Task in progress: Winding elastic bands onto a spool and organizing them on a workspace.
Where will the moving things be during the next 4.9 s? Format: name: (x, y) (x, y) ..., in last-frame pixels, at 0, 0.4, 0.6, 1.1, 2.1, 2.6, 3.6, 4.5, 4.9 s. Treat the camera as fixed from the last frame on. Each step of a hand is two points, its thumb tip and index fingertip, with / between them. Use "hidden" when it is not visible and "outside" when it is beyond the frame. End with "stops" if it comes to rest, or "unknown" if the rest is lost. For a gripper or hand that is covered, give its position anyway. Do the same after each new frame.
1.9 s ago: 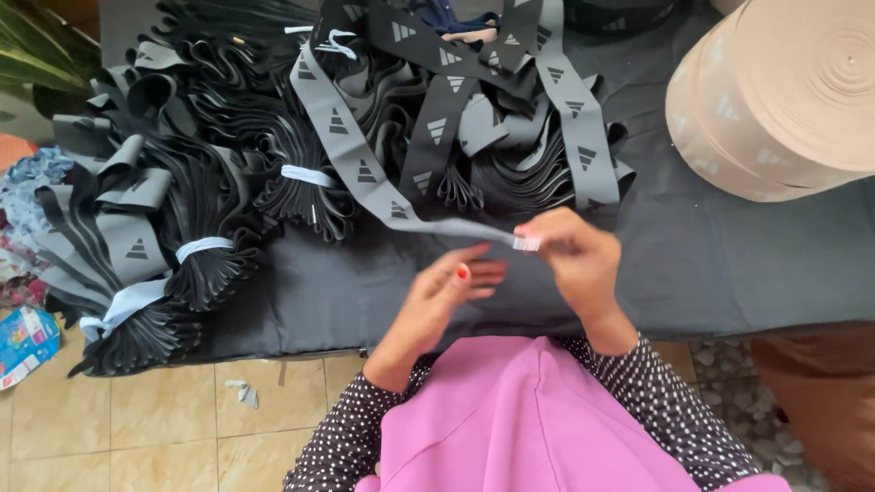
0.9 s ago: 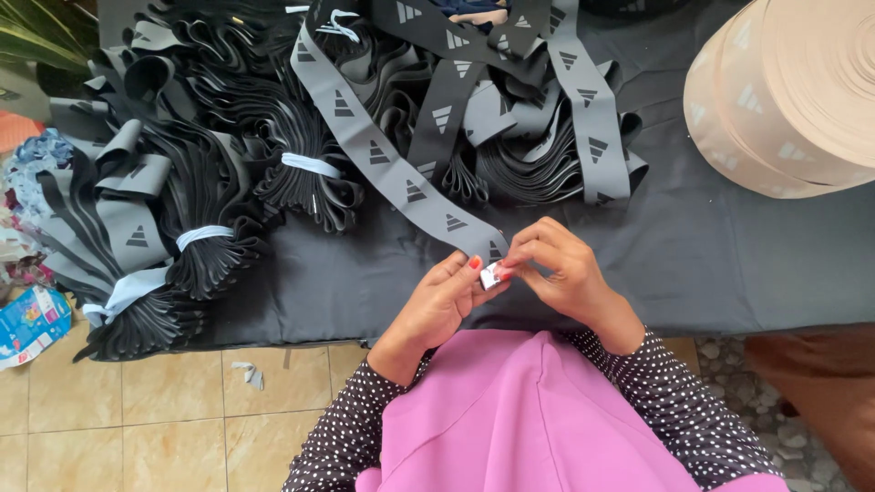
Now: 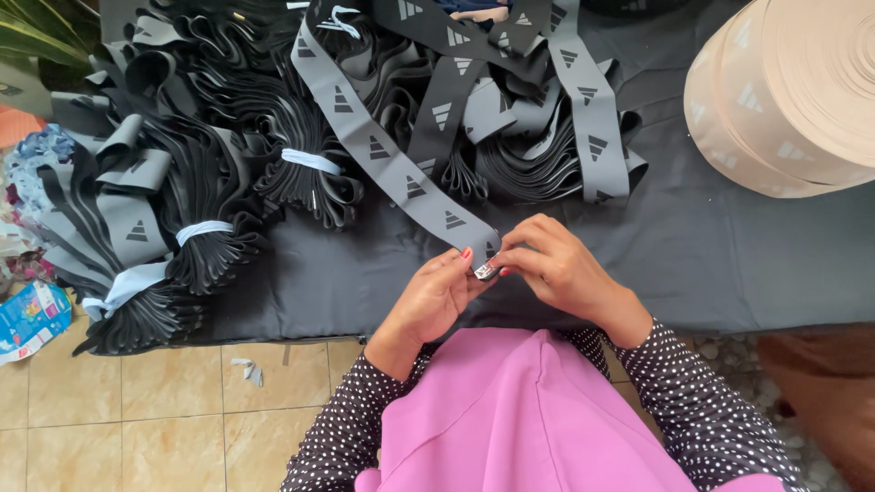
left hand: (467, 248)/(478, 262) (469, 247)/(480, 265) (466, 245)/(473, 264) (463, 252)/(487, 255) (496, 261)/(495, 239) (494, 262)/(491, 242) (489, 258)/(489, 244) (491, 261)/(498, 253) (497, 260)/(494, 247)

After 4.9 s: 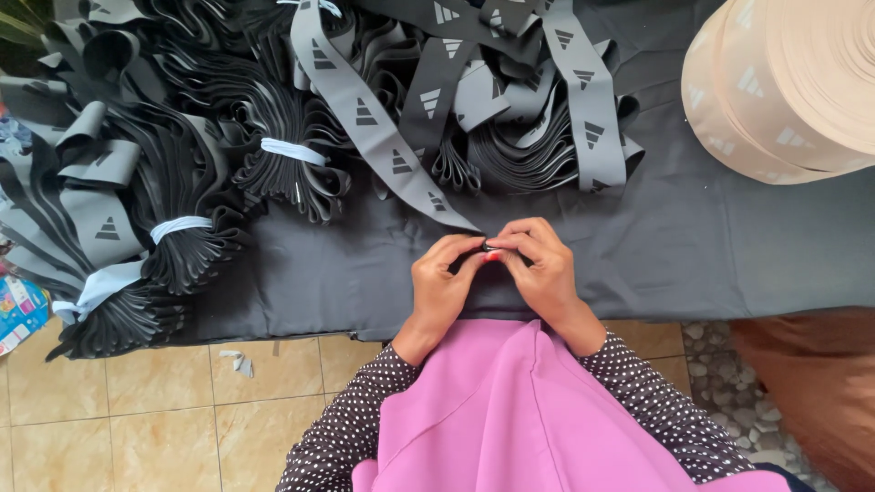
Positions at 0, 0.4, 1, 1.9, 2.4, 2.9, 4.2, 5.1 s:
right hand: (492, 246)/(493, 243) (483, 289)/(478, 230) (488, 259)/(507, 230) (493, 238)/(491, 227) (498, 246)/(499, 236) (492, 251)/(505, 236) (499, 245)/(490, 242) (492, 247)/(495, 234)

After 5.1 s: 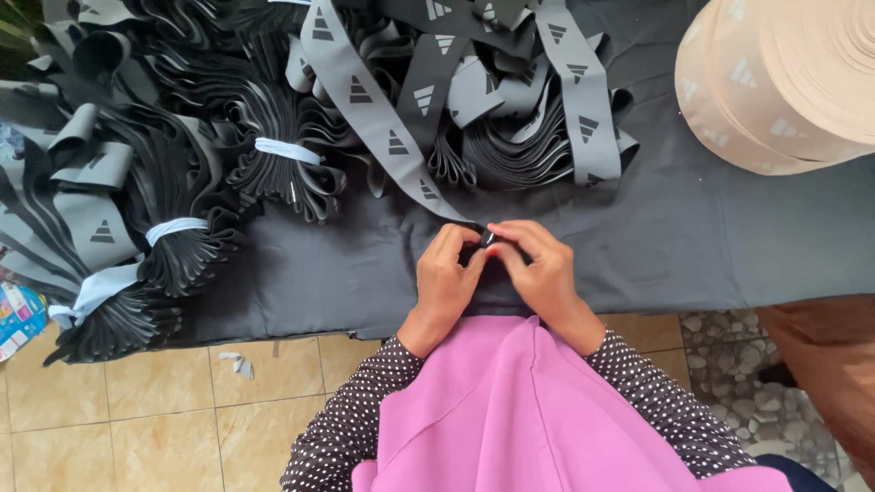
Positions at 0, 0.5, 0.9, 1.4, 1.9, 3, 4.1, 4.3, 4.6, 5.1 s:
grey and black logo elastic band: (399, 152) (403, 151) (402, 149) (408, 138) (421, 148) (434, 141) (435, 145) (440, 146) (440, 146) (449, 140)
left hand: (489, 249)/(479, 240) (476, 239)/(463, 193) (471, 223)/(475, 216) (476, 265)/(473, 236) (466, 257)/(465, 254) (485, 256)/(479, 245) (492, 259)/(480, 242) (493, 260)/(477, 239) (484, 251)/(483, 248) (487, 249)/(490, 245)
right hand: (489, 243)/(491, 230) (491, 239)/(495, 222) (493, 237)/(497, 232) (511, 254)/(515, 254) (496, 267)/(498, 244) (492, 263)/(501, 246) (497, 262)/(508, 242) (498, 258)/(507, 243) (504, 261)/(511, 246) (499, 264)/(517, 258)

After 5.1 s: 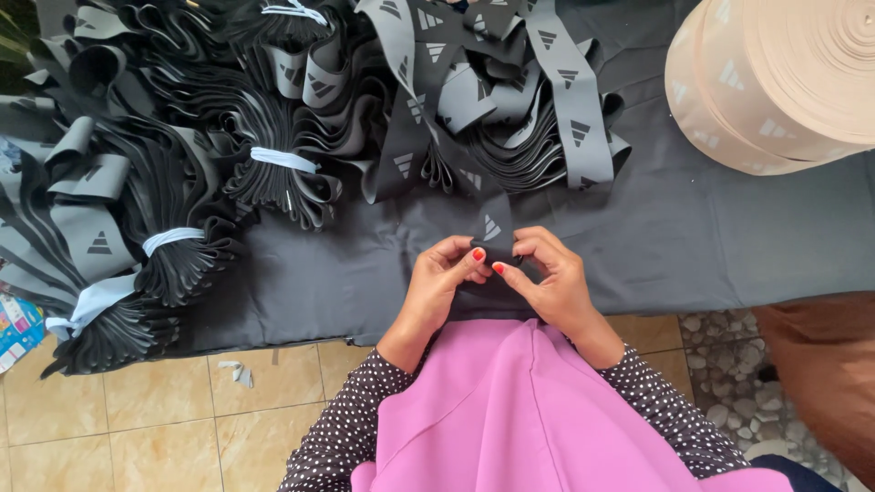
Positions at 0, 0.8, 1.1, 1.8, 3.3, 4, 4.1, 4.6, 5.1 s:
grey and black logo elastic band: (440, 144) (437, 154) (435, 156) (418, 155) (425, 150) stops
left hand: (482, 251)/(484, 246) (485, 249)/(485, 251) (486, 244)/(482, 245) (495, 278)/(499, 269) (497, 281)/(490, 268) (495, 259)/(490, 240) (496, 259)/(490, 242) (495, 258)/(491, 252) (486, 253)/(492, 254)
right hand: (494, 266)/(511, 259) (501, 261)/(518, 213) (499, 259)/(515, 212) (507, 253)/(510, 241) (513, 252)/(509, 241) (505, 250)/(501, 239) (504, 252)/(501, 241) (509, 249)/(502, 242) (495, 252)/(496, 229)

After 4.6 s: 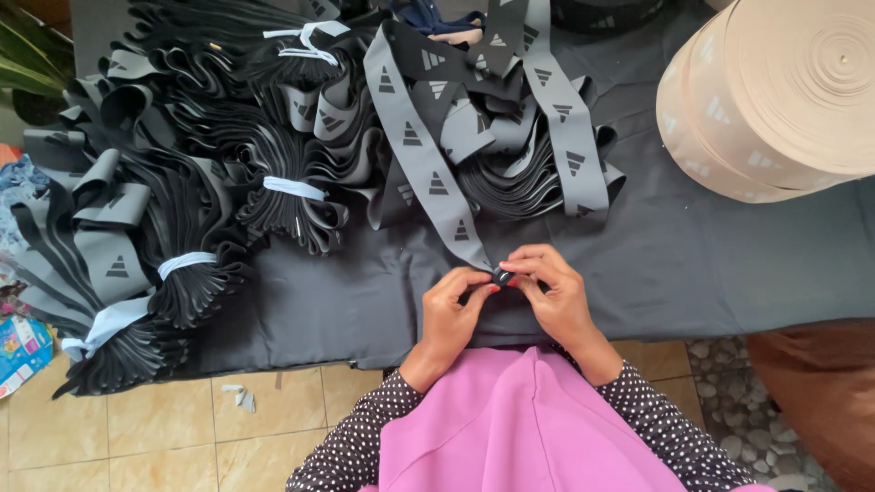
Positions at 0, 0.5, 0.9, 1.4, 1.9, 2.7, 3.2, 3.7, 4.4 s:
left hand: (495, 284)/(492, 278) (487, 279)/(492, 280) (490, 278)/(489, 272) (498, 279)/(494, 273) (502, 281)/(495, 264) (507, 285)/(497, 271) (498, 281)/(494, 262) (512, 277)/(495, 269) (499, 282)/(494, 265)
right hand: (509, 275)/(502, 268) (495, 278)/(496, 255) (499, 283)/(498, 271) (512, 278)/(513, 268) (495, 284)/(504, 265) (497, 286)/(519, 253) (495, 276)/(496, 260) (488, 303)/(488, 250) (493, 281)/(514, 247)

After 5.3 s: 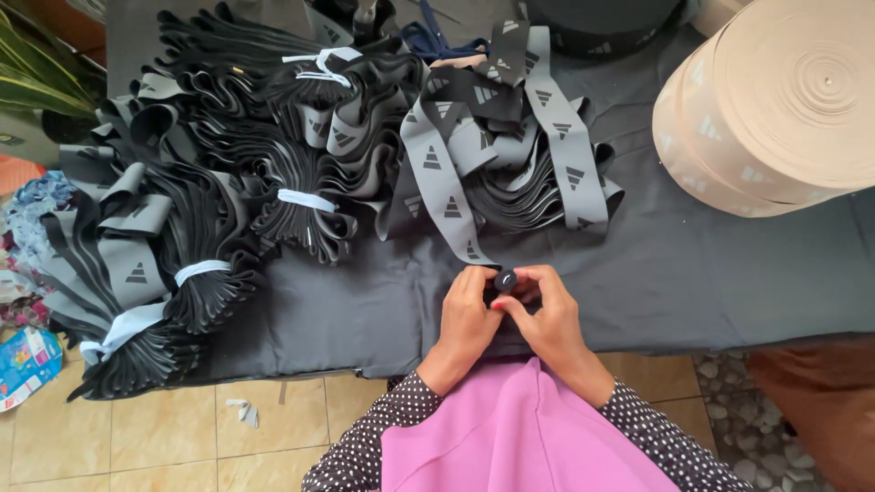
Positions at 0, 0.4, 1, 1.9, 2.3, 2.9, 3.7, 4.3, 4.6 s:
grey and black logo elastic band: (440, 184) (445, 188) (453, 195) stops
right hand: (492, 299)/(515, 273) (504, 289)/(509, 265) (502, 303)/(499, 260) (505, 288)/(511, 265) (503, 312)/(499, 265) (503, 291)/(515, 251) (498, 295)/(516, 255) (500, 297)/(512, 251) (505, 287)/(523, 256)

